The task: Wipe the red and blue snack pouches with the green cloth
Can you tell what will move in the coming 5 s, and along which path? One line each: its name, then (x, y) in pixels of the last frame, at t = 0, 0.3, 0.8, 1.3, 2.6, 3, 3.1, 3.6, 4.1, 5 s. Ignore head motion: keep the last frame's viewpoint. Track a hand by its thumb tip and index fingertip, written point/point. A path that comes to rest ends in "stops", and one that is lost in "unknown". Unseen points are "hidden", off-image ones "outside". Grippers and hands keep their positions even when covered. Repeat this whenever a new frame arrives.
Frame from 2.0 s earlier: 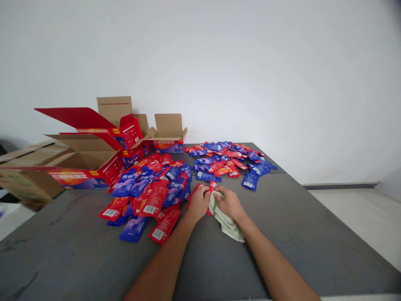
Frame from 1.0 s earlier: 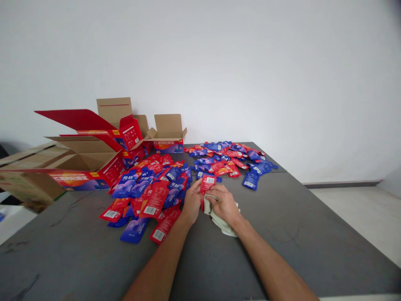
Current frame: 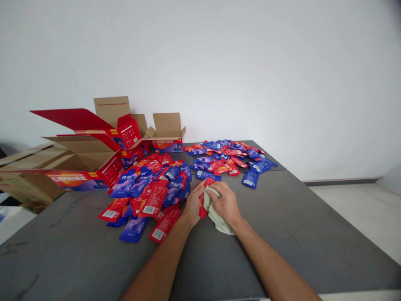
pale green cloth: (218, 217) (221, 214) (243, 209) (235, 213) (235, 213) (235, 213) (235, 213) (241, 210) (230, 213) (224, 200)
red snack pouch: (204, 197) (207, 206) (202, 186) hidden hidden hidden hidden hidden hidden hidden
pile of red and blue pouches: (149, 191) (149, 191) (149, 191) (141, 193) (138, 185) (135, 186) (136, 186) (141, 189) stops
blue snack pouch: (207, 176) (207, 176) (207, 176) (207, 176) (207, 176) (207, 176) (207, 176) (207, 176) (210, 180) (199, 183)
left hand: (207, 187)/(211, 182) (213, 189)/(216, 183) (205, 185)/(204, 178) (173, 187)/(176, 182) (155, 211)/(159, 184) (166, 200)/(166, 185) (171, 198)/(170, 185) (201, 185)/(206, 176) (207, 184)/(208, 182) (201, 197)/(199, 177)
right hand: (211, 190)/(209, 187) (215, 187)/(211, 186) (215, 193)/(210, 194) (184, 191)/(185, 183) (157, 183)/(162, 177) (169, 183)/(167, 178) (172, 184)/(170, 180) (211, 202)/(212, 191) (221, 198)/(216, 192) (199, 198)/(198, 186)

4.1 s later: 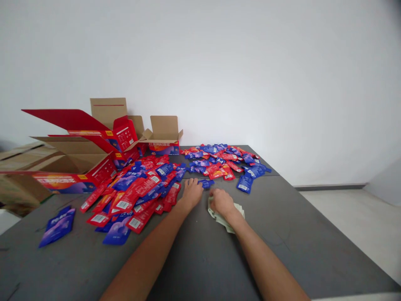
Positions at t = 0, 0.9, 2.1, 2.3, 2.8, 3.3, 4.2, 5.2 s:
pale green cloth: (224, 217) (218, 205) (210, 214) (201, 220) (204, 213) (198, 216) (197, 226) (217, 213)
blue snack pouch: (206, 184) (195, 187) (198, 199) (196, 188) (191, 188) (192, 191) (192, 192) (172, 201)
left hand: (203, 189)/(203, 186) (195, 202)/(194, 181) (194, 209)/(200, 187) (192, 204)/(195, 184) (187, 199)/(186, 183) (188, 188)/(192, 185) (190, 189)/(195, 186) (203, 189)/(204, 182)
right hand: (215, 203)/(211, 196) (193, 203)/(193, 190) (205, 192)/(202, 186) (193, 204)/(188, 198) (199, 194)/(200, 187) (193, 200)/(191, 192) (191, 205)/(185, 201) (215, 191)/(213, 187)

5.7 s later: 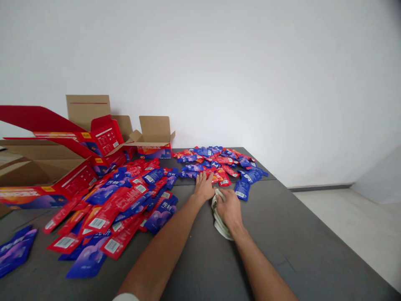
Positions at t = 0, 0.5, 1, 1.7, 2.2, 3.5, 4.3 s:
pale green cloth: (219, 219) (220, 222) (211, 226) (206, 230) (202, 237) (200, 233) (198, 242)
red snack pouch: (215, 177) (210, 196) (195, 203) (194, 202) (197, 201) (188, 196) (187, 198)
left hand: (215, 188)/(212, 174) (211, 206)/(215, 199) (194, 208)/(199, 201) (195, 217)/(195, 192) (191, 217)/(196, 194) (189, 202)/(186, 192) (184, 195)/(190, 192)
right hand: (219, 195)/(217, 191) (219, 196)/(218, 191) (207, 199)/(204, 192) (202, 204)/(197, 196) (197, 209)/(190, 202) (197, 205)/(195, 196) (190, 212)/(186, 204)

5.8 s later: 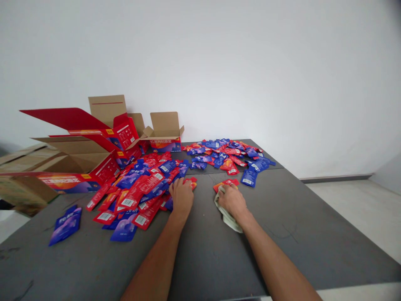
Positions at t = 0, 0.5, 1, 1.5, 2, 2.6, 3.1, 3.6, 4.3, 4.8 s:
pale green cloth: (227, 217) (222, 216) (216, 216) (219, 204) (215, 213) (215, 211) (216, 210) (212, 213) (216, 212) (224, 218)
red snack pouch: (190, 184) (183, 189) stops
red snack pouch: (226, 185) (210, 188) (205, 182) (209, 196) (210, 182) (201, 181) (202, 181) (203, 178) (209, 189) (208, 186)
left hand: (190, 188)/(193, 183) (206, 197)/(210, 190) (205, 199)/(208, 178) (210, 204)/(213, 180) (207, 199)/(207, 176) (203, 187)/(201, 172) (201, 188)/(199, 178) (200, 181)/(202, 176) (206, 186)/(209, 178) (203, 182)/(209, 177)

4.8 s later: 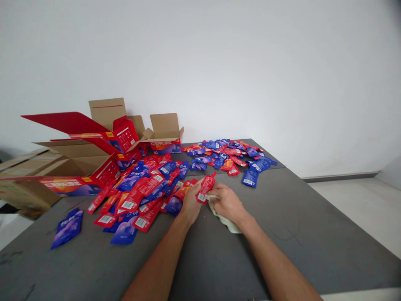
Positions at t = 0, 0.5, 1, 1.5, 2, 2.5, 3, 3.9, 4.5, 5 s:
pale green cloth: (224, 220) (233, 208) stops
red snack pouch: (206, 188) (192, 182) (173, 190) stops
blue snack pouch: hidden hidden hidden hidden (198, 162) (200, 169) (208, 175) (202, 186) (208, 184) (208, 184)
left hand: (203, 183)/(208, 178) (199, 184)/(197, 174) (178, 193)/(182, 183) (186, 187)/(187, 180) (196, 172)/(196, 164) (198, 181)/(201, 173) (203, 182)/(206, 190) (205, 188)/(205, 185) (207, 190)/(205, 194) (206, 195)/(203, 191)
right hand: (215, 200)/(206, 197) (208, 196)/(205, 187) (184, 200)/(179, 189) (197, 177)/(195, 169) (198, 171)/(199, 156) (204, 178)/(204, 170) (213, 182)/(211, 176) (205, 185)/(205, 190) (212, 182)/(212, 187) (212, 181)/(213, 185)

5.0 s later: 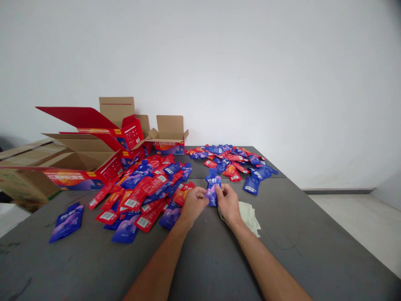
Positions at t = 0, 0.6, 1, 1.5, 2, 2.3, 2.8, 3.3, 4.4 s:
pale green cloth: (247, 217) (247, 217) (247, 217) (236, 219) (215, 219) (219, 210) (217, 225) (218, 213) (217, 214)
blue snack pouch: (213, 188) (210, 198) (208, 198) (201, 194) (205, 187) (209, 200) (202, 187) (200, 189) (204, 193)
left hand: (210, 199)/(208, 195) (209, 193)/(206, 196) (205, 193)/(203, 196) (200, 189)/(199, 187) (205, 200)/(205, 181) (208, 205)/(212, 184) (203, 195)/(199, 177) (200, 192)/(195, 178) (200, 190)/(208, 181)
right hand: (217, 186)/(217, 189) (213, 188)/(214, 195) (212, 190)/(213, 196) (223, 208)/(224, 197) (207, 200)/(200, 195) (219, 189)/(213, 180) (210, 203)/(198, 198) (214, 193)/(211, 187) (214, 192)/(210, 183)

